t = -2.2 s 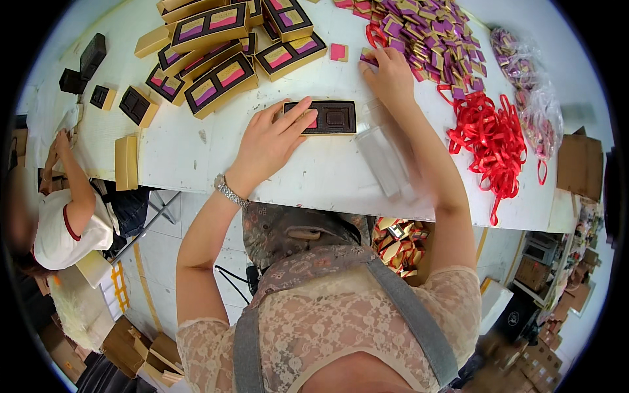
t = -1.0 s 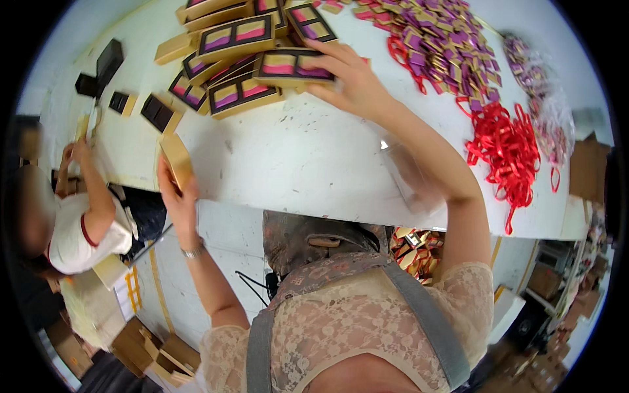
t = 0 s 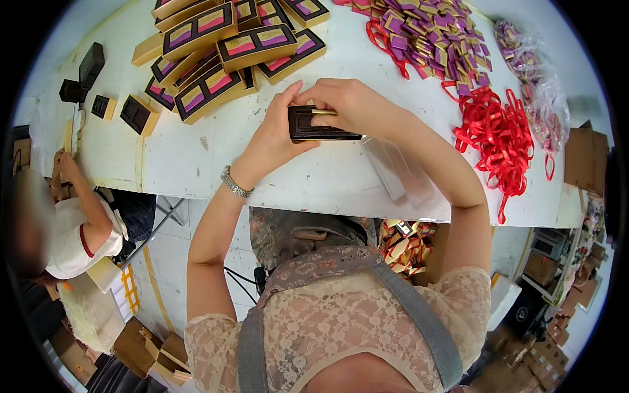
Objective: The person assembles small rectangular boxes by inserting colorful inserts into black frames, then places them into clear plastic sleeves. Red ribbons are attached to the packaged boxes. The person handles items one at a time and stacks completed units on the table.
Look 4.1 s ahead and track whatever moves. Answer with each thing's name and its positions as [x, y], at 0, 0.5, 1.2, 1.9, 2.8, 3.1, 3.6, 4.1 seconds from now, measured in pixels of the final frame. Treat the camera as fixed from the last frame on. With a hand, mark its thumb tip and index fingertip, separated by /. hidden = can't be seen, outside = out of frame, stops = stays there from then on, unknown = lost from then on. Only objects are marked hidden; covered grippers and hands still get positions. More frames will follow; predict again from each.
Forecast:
gold box with black frame: [324, 123] [328, 123] [329, 126] [326, 130] [313, 131] [286, 5] [351, 16] [351, 16]
gold box with black frame: [139, 114] [139, 114] [139, 114] [139, 114] [139, 114] [173, 145] [323, 131] [321, 127]
pink and gold insert: [324, 112] [314, 117] [308, 122] [311, 121] [311, 123] hidden hidden hidden
left hand: [316, 146]/[297, 84] [316, 147]/[328, 119] [319, 146]/[327, 118] [318, 144]/[328, 117] [137, 105]/[132, 93] [191, 161]/[166, 137] [314, 151]/[328, 113] [317, 147]/[321, 106]
right hand: [316, 117]/[308, 105] [380, 58]/[377, 43] [358, 126]/[356, 118] [347, 123]/[338, 112] [345, 140]/[339, 113] [298, 23]/[314, 10] [373, 10]/[368, 4] [319, 137]/[316, 123]

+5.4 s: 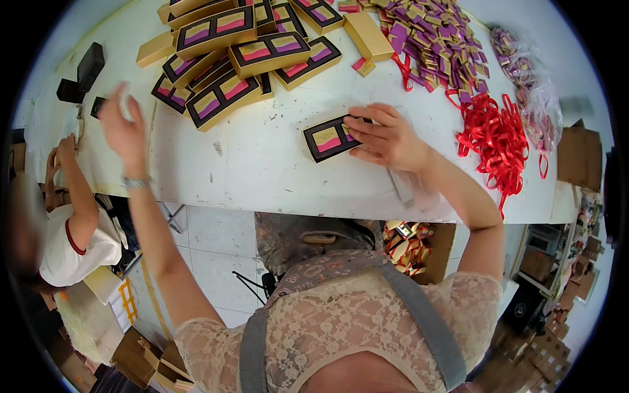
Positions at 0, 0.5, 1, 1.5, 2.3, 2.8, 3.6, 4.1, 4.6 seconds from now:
gold box with black frame: [336, 137] [297, 11] [302, 15] stops
gold box with black frame: [99, 108] [144, 158] [335, 152] [344, 133] [338, 128] [337, 127] [286, 10] [246, 10] [246, 10]
pink and gold insert: [326, 140] [288, 3] [290, 3] [290, 3] hidden hidden hidden hidden hidden
purple and gold insert: [352, 131] [307, 16] stops
pink and gold insert: [364, 66] [364, 66] [370, 85] [328, 138] [330, 131] [326, 132] hidden hidden hidden
purple and gold insert: hidden hidden hidden hidden [378, 115] [354, 128] [319, 0] hidden hidden
red ribbon loop: [403, 69] [403, 69] [403, 69] [403, 69] [403, 69] [403, 69] [399, 57] [446, 48] [458, 204]
left hand: [134, 97]/[125, 87] [162, 173]/[151, 150] [326, 172]/[337, 134] [320, 161]/[330, 123] [321, 152]/[332, 123] [321, 150]/[331, 121] [303, 42]/[305, 15] [261, 228]/[260, 218] [258, 237]/[263, 225]
right hand: [356, 153]/[360, 136] [311, 21]/[315, 21] [369, 92]/[378, 90] [330, 178]/[331, 155] [388, 114]/[374, 110] [368, 136]/[352, 133] [405, 78]/[402, 65] [473, 39]/[466, 34] [454, 204]/[452, 196]

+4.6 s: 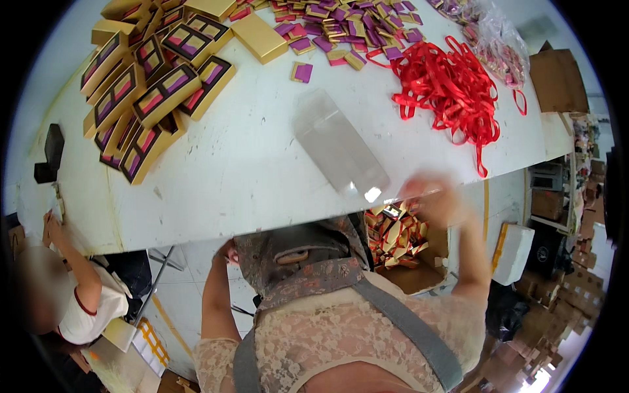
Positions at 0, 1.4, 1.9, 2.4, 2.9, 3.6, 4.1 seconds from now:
clear plastic sleeve: hidden hidden [280, 200] [300, 272] [306, 247] [315, 260] [292, 257]
stack of flat clear plastic sleeves: [339, 147] [323, 138] [274, 143] [274, 143] [274, 143] [297, 161] [253, 237]
left hand: [248, 252]/[251, 240] [291, 234]/[289, 217] [235, 203]/[237, 174] [256, 284]/[265, 237] [269, 266]/[263, 255] [256, 170]/[275, 131] [264, 237]/[238, 212]
right hand: [415, 187]/[412, 177] [323, 148]/[348, 117] [301, 198]/[292, 191] [308, 256]/[301, 259] [341, 245]/[366, 218] [325, 244]/[316, 248] [301, 244]/[305, 232]

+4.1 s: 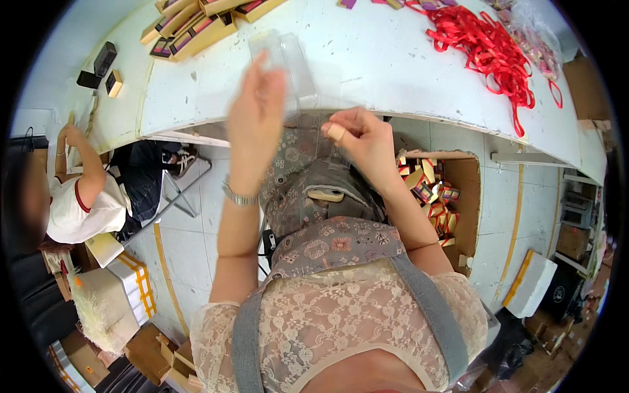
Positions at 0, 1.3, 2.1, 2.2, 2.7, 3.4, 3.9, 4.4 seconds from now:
gold box with black frame: outside outside outside outside outside [307, 124] [303, 107] [300, 126]
pink and gold insert: hidden hidden hidden hidden hidden [291, 118] [287, 96] [283, 121]
purple and gold insert: hidden hidden hidden hidden hidden [328, 134] [321, 121] [320, 136]
clear plastic sleeve: [310, 147] [327, 176] [345, 188] [345, 185] [240, 136] [205, 96] [203, 99] [206, 104]
left hand: [287, 71]/[267, 60] [323, 153]/[314, 139] [348, 177]/[333, 158] [349, 178]/[332, 156] [160, 120]/[187, 89] [141, 117]/[168, 71] [136, 127]/[154, 85] [147, 123]/[169, 80]
right hand: [324, 128]/[330, 122] [323, 142]/[327, 137] [348, 175]/[341, 161] [347, 174]/[339, 160] outside [339, 111]/[312, 119] [336, 101]/[302, 110] [329, 113]/[303, 125]

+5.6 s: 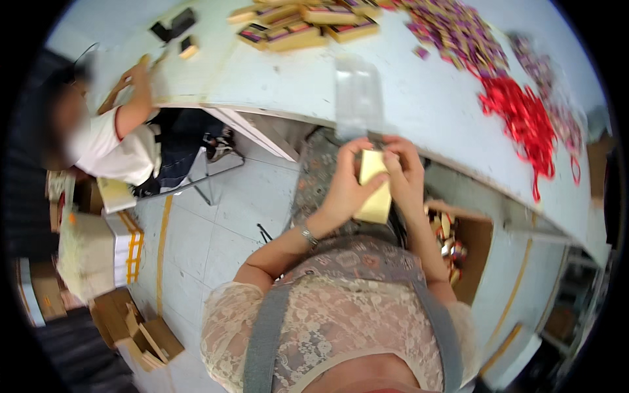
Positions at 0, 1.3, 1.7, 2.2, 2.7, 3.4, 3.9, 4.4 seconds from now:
gold box with black frame: [374, 187] [398, 189] [412, 149] [421, 123] [370, 113] [371, 119] [370, 96] [363, 87]
pink and gold insert: hidden [379, 176] [396, 138] [417, 100] [394, 96] [345, 92] [342, 80] [339, 71]
purple and gold insert: hidden [375, 208] [394, 172] [413, 136] [354, 132] [350, 144] [353, 98] [376, 92]
red ribbon loop: hidden [490, 105] [490, 58] [434, 92] [376, 106] [370, 104] [373, 75] [361, 83]
clear plastic sleeve: [374, 185] [381, 189] [397, 151] [415, 122] [365, 113] [359, 115] [362, 93] [357, 85]
left hand: [382, 176]/[369, 146] [383, 170]/[388, 158] [401, 130]/[403, 112] [416, 79]/[411, 71] [344, 64]/[364, 65] [370, 112]/[347, 53] [355, 59]/[362, 55] [367, 63]/[321, 56]
right hand: [386, 155]/[387, 150] [484, 105]/[494, 108] [511, 39]/[506, 40] [427, 87]/[433, 91] [399, 149]/[394, 139] [389, 165]/[383, 141] [384, 145]/[381, 136] [398, 126]/[386, 128]

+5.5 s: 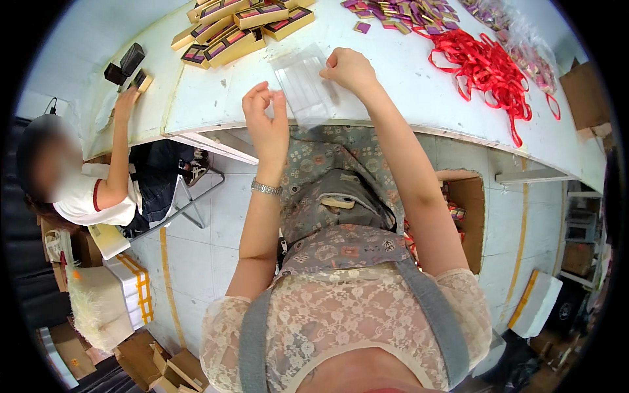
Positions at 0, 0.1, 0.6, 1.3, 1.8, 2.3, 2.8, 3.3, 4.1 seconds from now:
gold box with black frame: [261, 15] [261, 15] [261, 15] [261, 15] [261, 15] [261, 15] [266, 18] [359, 88] [309, 122]
clear plastic sleeve: [307, 84] [310, 89] [331, 112] [326, 129] [340, 166] [323, 151] [241, 116] [257, 101] [259, 106]
left hand: [282, 94]/[275, 95] [263, 81]/[258, 81] [295, 103]/[287, 86] [329, 126]/[317, 105] [341, 141]/[326, 125] [336, 144]/[308, 118] [202, 105]/[203, 77] [236, 85]/[225, 73] [217, 96]/[236, 81]
right hand: [322, 73]/[334, 68] [321, 75]/[326, 74] [353, 124]/[359, 116] [331, 129]/[333, 102] [343, 119]/[338, 112] [329, 145]/[321, 129] [277, 28]/[265, 9] [366, 111]/[365, 79] [316, 151]/[338, 102]

